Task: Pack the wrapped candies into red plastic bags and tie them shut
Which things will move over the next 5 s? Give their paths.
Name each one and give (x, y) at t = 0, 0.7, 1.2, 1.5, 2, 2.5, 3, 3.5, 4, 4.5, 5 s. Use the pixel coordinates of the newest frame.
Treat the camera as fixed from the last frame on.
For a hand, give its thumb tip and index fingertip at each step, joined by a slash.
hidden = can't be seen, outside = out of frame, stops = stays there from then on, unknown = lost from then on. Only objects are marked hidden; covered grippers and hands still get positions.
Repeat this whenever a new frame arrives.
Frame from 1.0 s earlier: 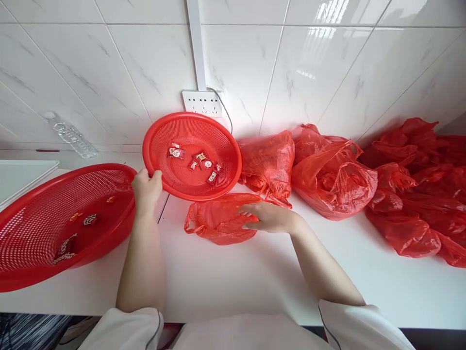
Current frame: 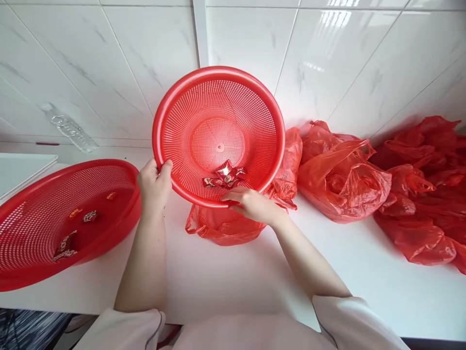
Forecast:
red plastic colander basket: (218, 137) (231, 137) (229, 133) (221, 136) (226, 136) (225, 135) (227, 134) (235, 135) (219, 132) (234, 134) (221, 134)
red and white wrapped candy: (214, 180) (211, 182) (213, 182) (209, 181) (211, 182) (211, 183) (212, 182) (218, 186) (218, 183) (228, 197) (223, 229)
red candy with white label: hidden hidden hidden hidden (239, 198) (230, 228) (230, 228) (230, 228) (230, 228) (230, 228) hidden
right hand: (230, 207)/(220, 202) (231, 195)/(223, 183) (239, 199)/(229, 193) (239, 199)/(232, 195) (239, 204)/(234, 200) (238, 192)/(234, 185) (239, 203)/(237, 200) (233, 200)/(229, 189) (242, 212)/(235, 205) (231, 202)/(221, 196) (236, 196)/(228, 189)

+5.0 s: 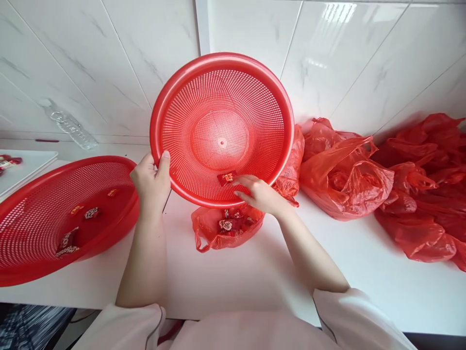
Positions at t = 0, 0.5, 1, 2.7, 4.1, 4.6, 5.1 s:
red plastic colander basket: (222, 130) (222, 127) (197, 110) (9, 255) (81, 211) stops
red plastic colander basket: (68, 218) (68, 218) (68, 218) (207, 162) stops
red plastic bag: (227, 226) (227, 226) (227, 226) (227, 226) (227, 226) (244, 220) (260, 201)
red candy with gold print: (228, 178) (240, 200) (230, 211) hidden hidden hidden hidden
left hand: (167, 154)/(167, 166) (164, 153)/(166, 165) (151, 152)/(157, 156) (196, 194)/(208, 192) (212, 204)/(198, 215) (219, 232)/(229, 233) (183, 172)/(188, 179)
right hand: (237, 193)/(230, 186) (236, 207)/(227, 204) (241, 184)/(243, 159) (112, 249)/(126, 217) (269, 195)/(269, 186) (274, 186)/(270, 187) (326, 158)/(333, 140)

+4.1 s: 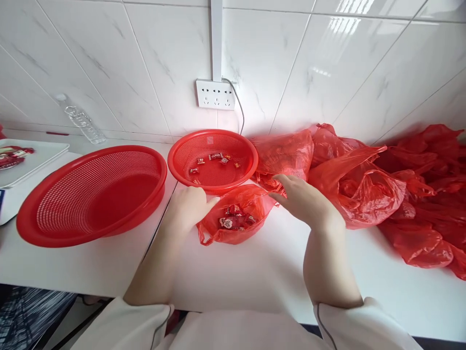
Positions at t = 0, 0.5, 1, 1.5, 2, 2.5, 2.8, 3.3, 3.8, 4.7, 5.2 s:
red plastic bag: (235, 216) (246, 212) (256, 189) (249, 215) (244, 204) (254, 208) (255, 215) (256, 196) (256, 200) (261, 212) (360, 230)
left hand: (217, 199)/(203, 209) (223, 225)/(232, 228) (194, 165)/(198, 172) (262, 200)/(258, 210) (237, 171)/(250, 180) (242, 207)/(247, 213) (237, 188)/(242, 196) (226, 184)/(242, 174) (209, 181)/(217, 174) (225, 191)/(222, 188) (227, 188)/(223, 187)
right hand: (272, 193)/(273, 184) (278, 184)/(274, 185) (329, 157)/(336, 140) (261, 203)/(248, 200) (277, 184)/(283, 181) (261, 189)/(253, 179) (252, 193)/(241, 177) (281, 172)/(285, 168) (301, 172)/(298, 166) (246, 217)/(248, 203) (363, 218)/(332, 202)

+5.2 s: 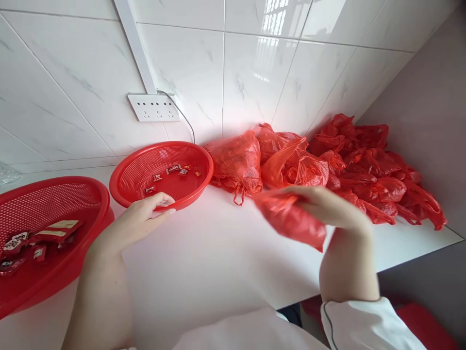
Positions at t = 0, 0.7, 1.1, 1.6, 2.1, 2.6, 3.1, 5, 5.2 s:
red plastic bag: (293, 218) (355, 183) (354, 184) (354, 184) hidden hidden hidden hidden hidden
red plastic bag: hidden hidden hidden (318, 169) (340, 146) (186, 193) (191, 198) (210, 228) (208, 224)
left hand: (175, 208)/(175, 207) (175, 211)/(176, 209) (173, 212)/(175, 209) (174, 213)/(175, 210) (175, 211)/(177, 207) (201, 201)/(205, 191) (167, 190)/(170, 201) (199, 227)/(209, 224) (210, 239)/(214, 244)
right hand: (298, 205)/(274, 197) (330, 172)/(335, 166) (300, 171)/(296, 168) (296, 171)/(300, 165) (347, 147)/(353, 130) (200, 201)/(202, 185) (236, 172)/(237, 171) (219, 227)/(222, 222) (221, 213)/(224, 210)

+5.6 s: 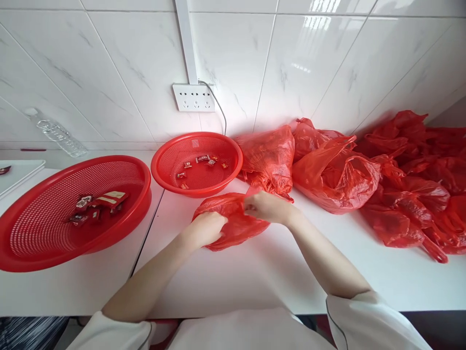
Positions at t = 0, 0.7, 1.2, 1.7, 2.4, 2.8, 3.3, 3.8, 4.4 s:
red plastic colander basket: (197, 164) (197, 164) (197, 164) (197, 162) (210, 143) (205, 137) (197, 137) (211, 138) (204, 138)
red plastic bag: (233, 220) (226, 223) (220, 225) (215, 225) stops
dark red Coco candy: hidden hidden (202, 161) (200, 152) (215, 180) (215, 179) (211, 179) (216, 180) (210, 180)
left hand: (217, 232)/(224, 232) (216, 228)/(223, 207) (205, 209)/(205, 209) (185, 192)/(188, 190) (199, 202)/(198, 191) (198, 201)/(197, 188) (194, 199)/(193, 188) (200, 203)/(199, 191) (196, 200)/(195, 190)
right hand: (250, 210)/(248, 213) (238, 229)/(230, 216) (240, 234)/(231, 204) (237, 192)/(230, 176) (237, 185)/(229, 178) (228, 194)/(222, 193) (228, 194)/(226, 195) (224, 195)/(219, 189) (229, 183)/(225, 186)

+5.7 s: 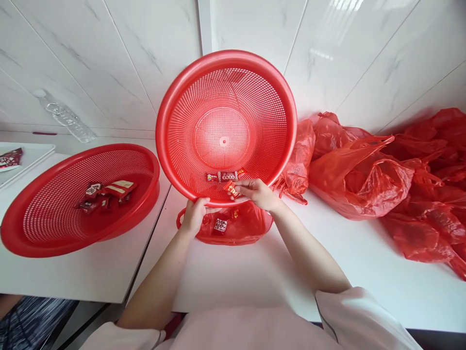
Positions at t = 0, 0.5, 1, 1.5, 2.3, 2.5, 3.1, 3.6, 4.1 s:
red plastic colander basket: (226, 129) (214, 128) (237, 138) (222, 129) (242, 135) (232, 132) (222, 128) (242, 130) (226, 129)
red candy with gold print: (233, 191) (231, 209) (229, 229) stops
small orange-red wrapped candy: (241, 173) (236, 169) (247, 180) (249, 187) (240, 223) (240, 223) hidden hidden hidden
dark red Coco candy: (228, 176) (223, 174) (232, 183) (228, 179) (234, 181) (239, 183) (231, 219) stops
left hand: (210, 197)/(209, 185) (205, 195)/(204, 183) (212, 199)/(213, 191) (206, 196)/(205, 184) (215, 200)/(216, 193) (210, 198)/(210, 188) (207, 196)/(206, 184) (213, 199)/(214, 193) (209, 197)/(209, 185)
right hand: (234, 189)/(228, 188) (236, 191)/(230, 192) (246, 188)/(243, 184) (247, 192)/(242, 188) (242, 184)/(236, 177) (242, 180)/(235, 179) (233, 198)/(228, 198) (239, 186)/(232, 185) (236, 191)/(229, 191)

